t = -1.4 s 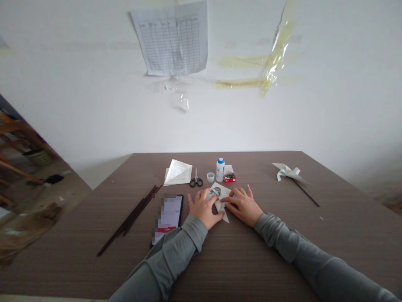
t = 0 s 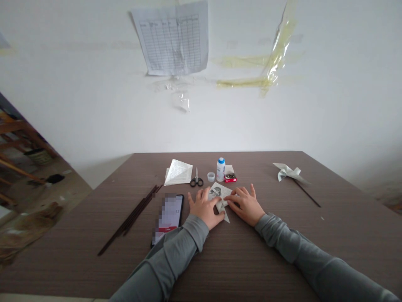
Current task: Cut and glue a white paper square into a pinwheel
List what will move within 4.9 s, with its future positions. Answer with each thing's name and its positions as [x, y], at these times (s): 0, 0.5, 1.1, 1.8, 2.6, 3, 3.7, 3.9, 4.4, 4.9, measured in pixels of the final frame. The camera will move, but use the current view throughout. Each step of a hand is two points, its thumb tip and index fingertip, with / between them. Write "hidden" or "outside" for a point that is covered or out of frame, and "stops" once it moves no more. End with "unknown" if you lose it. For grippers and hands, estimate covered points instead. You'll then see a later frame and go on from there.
left hand: [220, 214]/[221, 202] [220, 214]/[221, 203] [221, 214]/[222, 200] [219, 213]/[220, 195] [213, 211]/[218, 194] [212, 209]/[218, 191] [207, 206]/[213, 192] [207, 206]/[214, 197] stops
right hand: [228, 200]/[222, 201] [227, 201]/[220, 201] [228, 200]/[222, 200] [229, 200]/[222, 200] [238, 200]/[226, 192] [237, 204]/[224, 194] [241, 201]/[230, 192] [241, 201]/[230, 192] [235, 190]/[225, 183] [223, 180]/[214, 174]

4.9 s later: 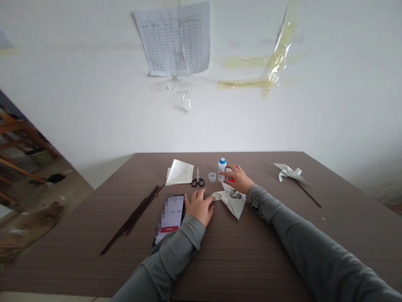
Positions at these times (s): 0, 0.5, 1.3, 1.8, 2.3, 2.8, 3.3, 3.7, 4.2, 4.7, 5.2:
glue bottle with blue top: [222, 170] [221, 170] [242, 180] [245, 185] [241, 184] [233, 185] [233, 186] [232, 186] [233, 186] [232, 186] [240, 182]
left hand: [208, 207]/[215, 199] [208, 207]/[214, 199] [224, 210]/[226, 197] [223, 212]/[225, 203] [221, 211]/[225, 202] [222, 211]/[225, 200] [223, 212]/[224, 202] stops
right hand: [225, 179]/[216, 174] [227, 177]/[214, 173] [249, 184]/[233, 181] [245, 187]/[236, 177] [234, 184]/[237, 185] [225, 188]/[233, 191] [226, 192]/[230, 192] [225, 191]/[230, 192] [225, 191]/[231, 191] [225, 191]/[231, 191] [230, 185]/[233, 186]

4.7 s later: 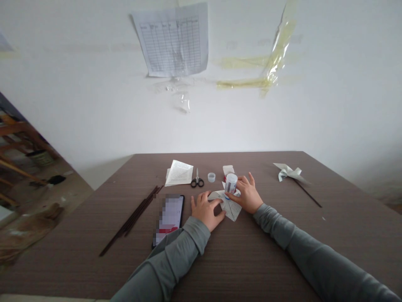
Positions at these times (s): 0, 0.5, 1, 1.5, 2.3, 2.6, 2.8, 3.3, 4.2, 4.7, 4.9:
glue bottle with blue top: [231, 186] [238, 183] [241, 184] [244, 179] [244, 178] [244, 179] [244, 178] [243, 178] [223, 169] stops
right hand: [223, 191]/[229, 192] [228, 186]/[232, 187] [239, 183]/[235, 175] [249, 183]/[241, 171] [246, 179]/[246, 181] [242, 178]/[251, 178] [242, 178]/[248, 174] [240, 177]/[245, 175] [218, 168]/[223, 166] [216, 168]/[221, 167] [217, 170]/[220, 167]

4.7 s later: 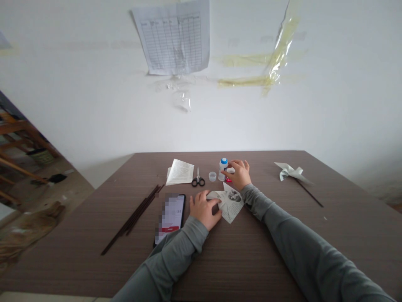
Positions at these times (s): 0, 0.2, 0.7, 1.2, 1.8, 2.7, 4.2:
right hand: [218, 167]/[223, 166] [219, 169]/[222, 167] [228, 175]/[229, 169] [235, 206]/[233, 206] [231, 212]/[230, 209] [234, 202]/[230, 203] [232, 199]/[228, 203]

